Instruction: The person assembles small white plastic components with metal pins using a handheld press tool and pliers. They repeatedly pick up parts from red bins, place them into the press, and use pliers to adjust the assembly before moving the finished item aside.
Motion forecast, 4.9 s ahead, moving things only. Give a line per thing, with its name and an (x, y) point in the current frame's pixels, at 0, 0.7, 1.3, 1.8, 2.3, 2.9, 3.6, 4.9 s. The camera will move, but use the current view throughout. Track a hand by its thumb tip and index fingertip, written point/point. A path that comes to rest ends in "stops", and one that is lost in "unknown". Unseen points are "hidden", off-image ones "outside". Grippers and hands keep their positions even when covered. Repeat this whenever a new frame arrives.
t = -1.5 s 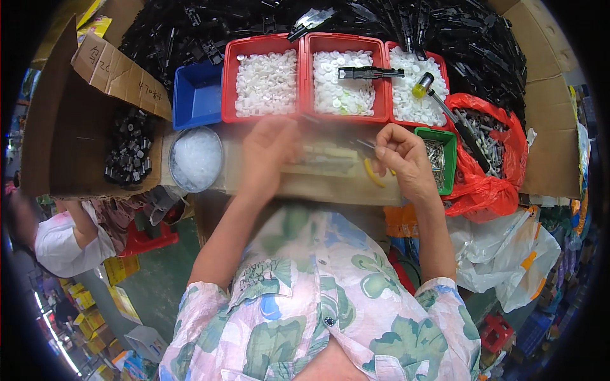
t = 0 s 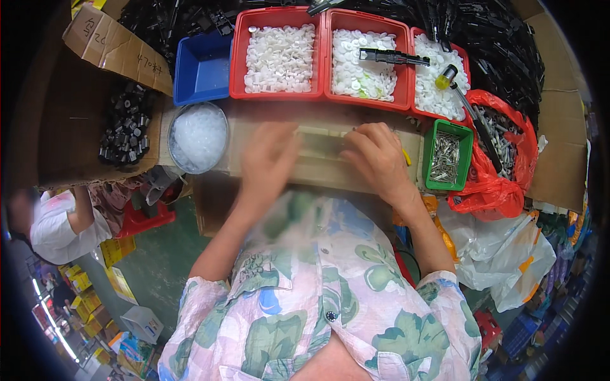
small yellow-headed mallet: (473, 114) (469, 110) (391, 169) (408, 172) (391, 170) (359, 155) (404, 137) (477, 115)
yellow-handled pliers: (405, 156) (405, 156) (405, 156) (405, 156) (405, 156) (405, 156) (405, 156) (391, 149)
long black plastic part: (321, 145) (343, 146) (340, 145) (341, 145) (342, 145) (327, 142) (338, 145) (300, 133)
left hand: (300, 141)/(295, 125) (323, 157)/(330, 139) (323, 159)/(332, 138) (325, 158)/(332, 138) (324, 163)/(335, 140) (331, 178)/(340, 160) (318, 165)/(326, 151) (308, 140)/(307, 125)
right hand: (347, 156)/(351, 136) (466, 105)/(469, 99) (398, 173)/(396, 155) (399, 175)/(400, 150) (393, 171)/(393, 142) (363, 160)/(359, 132) (402, 144)/(404, 123) (398, 159)/(403, 153)

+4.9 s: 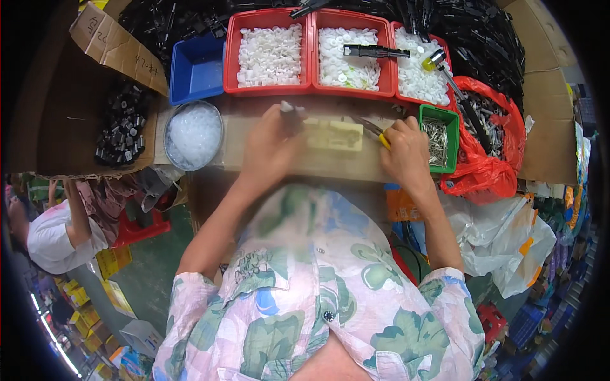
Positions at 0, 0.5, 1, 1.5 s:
yellow-handled pliers: (379, 134) (373, 127) (349, 141) (361, 173)
long black plastic part: (292, 122) (287, 114) (305, 148) (289, 201)
left hand: (299, 129)/(298, 114) (299, 115)/(301, 104) (319, 148)/(316, 140) (321, 159)/(311, 191)
right hand: (388, 147)/(392, 140) (383, 145)/(376, 132) (362, 157)/(359, 148) (368, 179)/(365, 174)

